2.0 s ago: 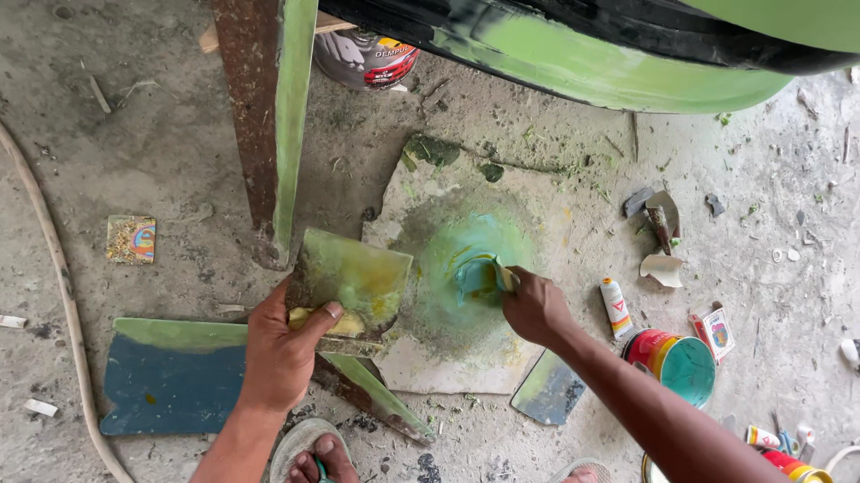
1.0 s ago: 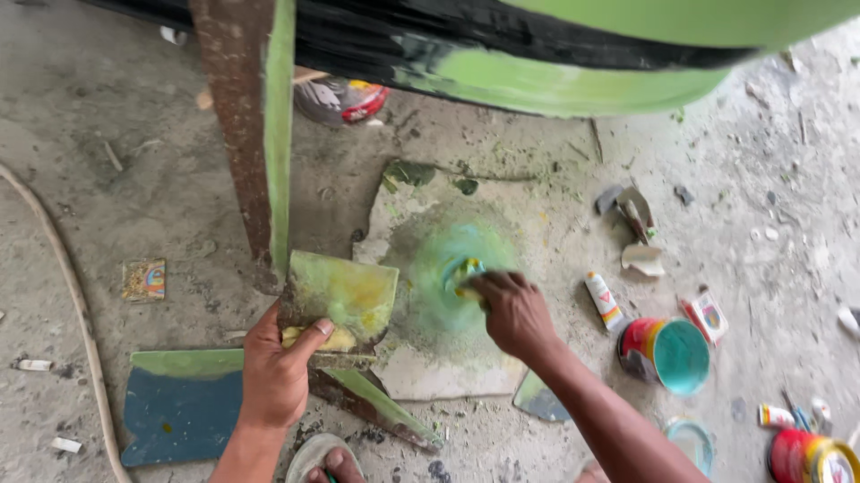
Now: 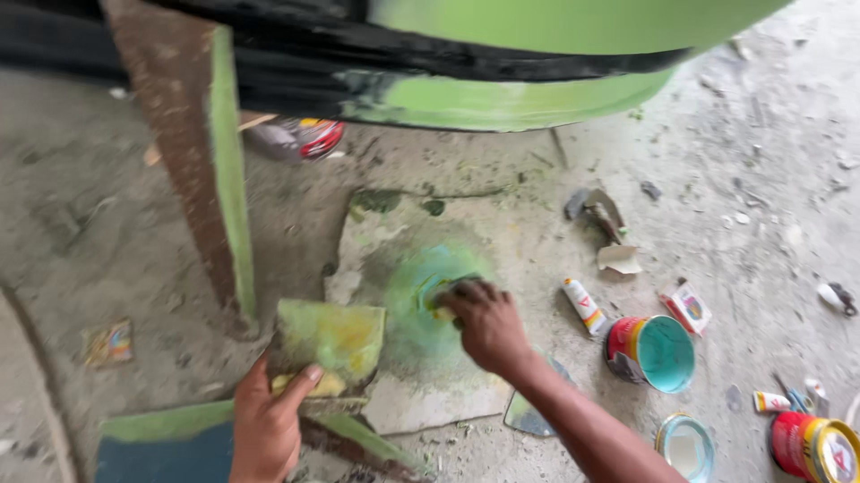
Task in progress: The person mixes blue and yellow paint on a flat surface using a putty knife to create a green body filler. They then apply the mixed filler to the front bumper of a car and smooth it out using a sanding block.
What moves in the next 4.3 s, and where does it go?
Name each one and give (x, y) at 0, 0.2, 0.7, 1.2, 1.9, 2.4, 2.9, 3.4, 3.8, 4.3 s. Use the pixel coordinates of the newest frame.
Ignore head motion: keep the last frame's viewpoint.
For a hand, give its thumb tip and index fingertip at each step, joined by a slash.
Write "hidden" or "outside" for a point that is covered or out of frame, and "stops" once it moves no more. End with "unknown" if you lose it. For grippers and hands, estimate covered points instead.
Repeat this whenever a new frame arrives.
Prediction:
small putty knife with yellowish handle: (454, 297) (459, 299) (462, 300) (463, 302) (427, 302) (453, 299) (450, 291) (445, 309) (455, 305) (459, 299)
left hand: (313, 356)/(294, 325) (318, 354)/(271, 339) (322, 362)/(284, 343) (326, 361)/(307, 326) (319, 363)/(309, 329) (313, 360)/(304, 327) (311, 364)/(307, 330) (310, 372)/(290, 333) stops
right hand: (464, 323)/(441, 301) (460, 320)/(442, 309) (465, 322)/(445, 310) (471, 321)/(446, 302) (456, 322)/(421, 311) (473, 308)/(467, 312) (461, 293)/(454, 292) (456, 318)/(429, 316) (462, 315)/(437, 318) (468, 317)/(446, 311)

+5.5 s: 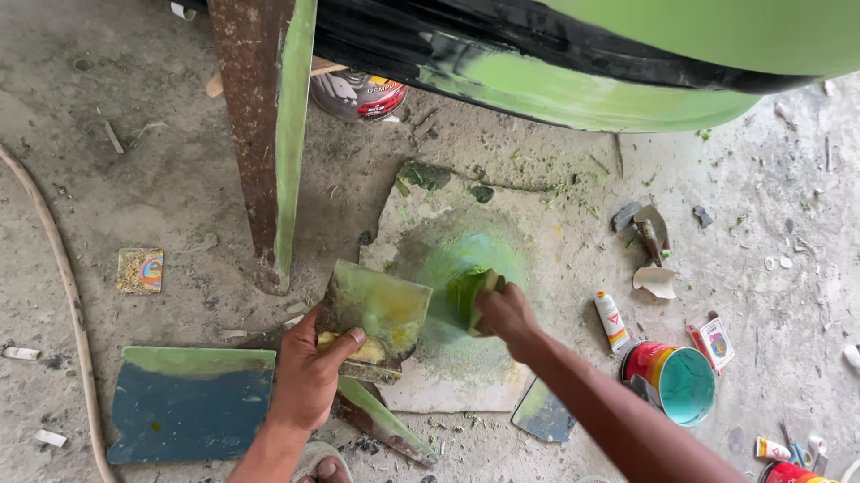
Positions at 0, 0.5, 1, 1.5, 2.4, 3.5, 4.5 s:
wide paint-stained metal scraper: (374, 319) (367, 324) (360, 329) (370, 334) (358, 324) (353, 332) (373, 323)
small putty knife with yellowish handle: (480, 301) (485, 301) (488, 293) (487, 296) (474, 278) (475, 306) (493, 314)
right hand: (482, 300)/(474, 302) (495, 326)/(476, 291) (484, 321)/(464, 302) (490, 317)/(473, 302) (494, 303)/(463, 283) (486, 322)/(466, 291) (499, 320)/(477, 303)

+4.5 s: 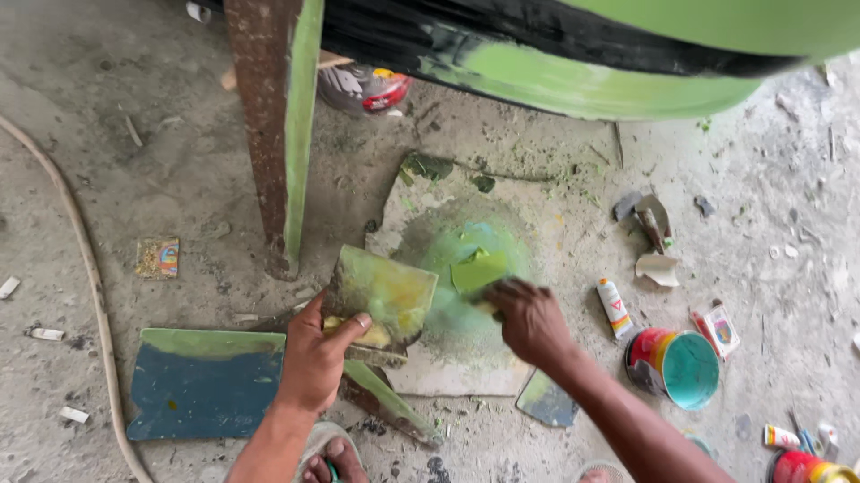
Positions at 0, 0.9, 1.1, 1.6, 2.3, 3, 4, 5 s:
wide paint-stained metal scraper: (379, 302) (374, 301) (371, 299) (371, 294) (362, 301) (372, 304) stops
small putty knife with yellowish handle: (494, 298) (461, 264) (472, 257) (475, 285) (473, 299) (478, 284) (466, 274) (481, 258)
left hand: (365, 317)/(362, 285) (362, 311)/(361, 283) (358, 310)/(351, 278) (360, 307)/(352, 272) (347, 315)/(346, 285) (361, 317)/(359, 287) (363, 310)/(356, 277) (373, 314)/(370, 290)
right hand: (501, 303)/(480, 288) (490, 280)/(456, 270) (496, 277)/(463, 262) (482, 288)/(474, 291) (476, 319)/(467, 289) (483, 302)/(471, 278) (487, 301)/(456, 278) (484, 258)/(490, 254)

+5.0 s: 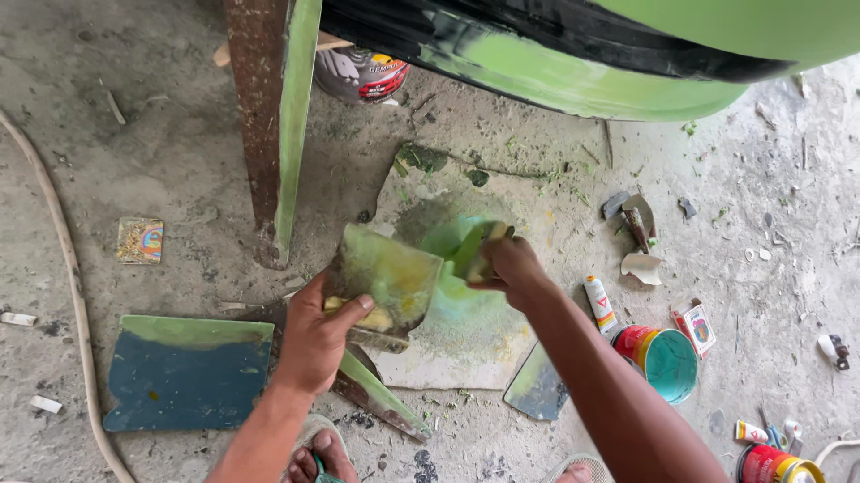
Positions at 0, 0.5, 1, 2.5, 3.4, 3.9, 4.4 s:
wide paint-stained metal scraper: (380, 286) (369, 293) (384, 290) (457, 317) (413, 296) (429, 303) (432, 301)
small putty knife with yellowish handle: (480, 252) (472, 272) (486, 304) (527, 270) (523, 279) (514, 280) (519, 299)
left hand: (375, 300)/(373, 276) (356, 305)/(345, 269) (367, 302)/(358, 263) (435, 320)/(439, 295) (393, 297)/(397, 276) (413, 305)/(418, 300) (410, 302)/(419, 275)
right hand: (483, 252)/(488, 248) (477, 298)/(463, 279) (497, 328)/(477, 299) (553, 297)/(515, 275) (540, 297)/(523, 277) (519, 304)/(501, 296) (514, 312)/(489, 294)

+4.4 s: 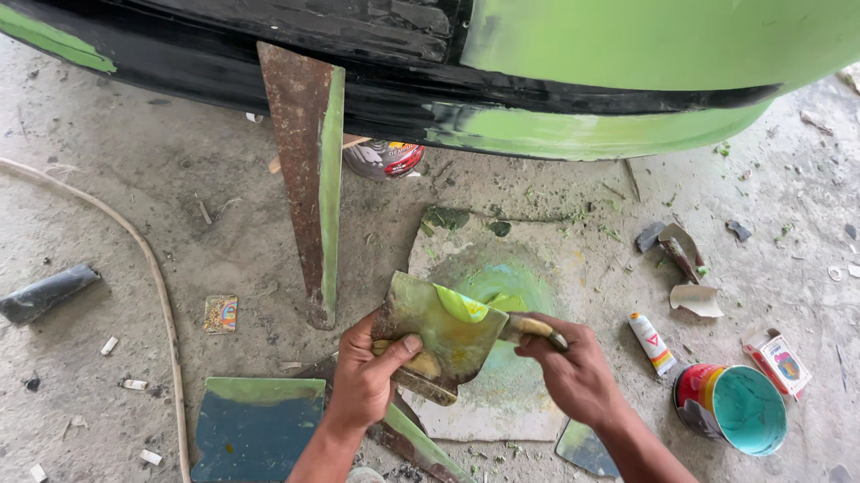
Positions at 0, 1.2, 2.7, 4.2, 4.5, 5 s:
wide paint-stained metal scraper: (438, 335) (430, 336) (441, 301) (382, 321) stops
small putty knife with yellowish handle: (527, 327) (539, 307) (562, 291) (511, 342) (515, 334) (515, 335)
left hand: (418, 337)/(425, 313) (410, 342)/(411, 323) (433, 313)/(434, 289) (374, 337)/(355, 304) stops
right hand: (523, 340)/(498, 325) (553, 320)/(533, 305) (568, 291)/(571, 274) (527, 355)/(497, 335) (523, 350)/(497, 328) (529, 349)/(499, 327)

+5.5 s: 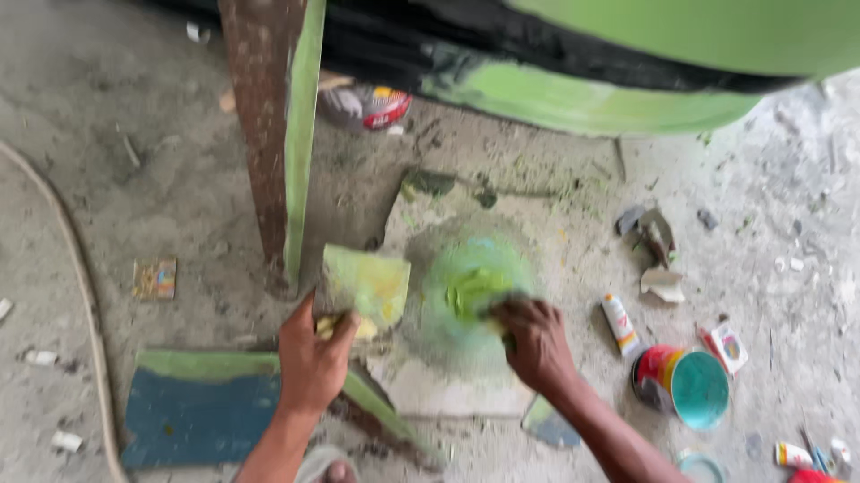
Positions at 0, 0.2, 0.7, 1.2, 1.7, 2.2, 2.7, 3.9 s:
wide paint-stained metal scraper: (363, 295) (364, 296) (363, 293) (357, 291) (343, 286) (337, 284) (334, 293) (379, 297)
small putty knife with yellowish handle: (504, 311) (497, 313) (505, 329) (463, 279) (497, 280) (476, 305) (500, 271) (492, 301)
left hand: (352, 312)/(333, 273) (356, 309)/(339, 274) (353, 310)/(336, 274) (346, 308)/(339, 279) (334, 306)/(324, 277) (326, 299)/(323, 271) (324, 312)/(320, 283) (367, 312)/(349, 273)
right hand: (513, 330)/(486, 303) (516, 331)/(482, 308) (502, 349)/(490, 323) (480, 305)/(458, 292) (507, 292)/(484, 273) (475, 300)/(476, 299) (503, 288)/(496, 263) (497, 320)/(477, 300)

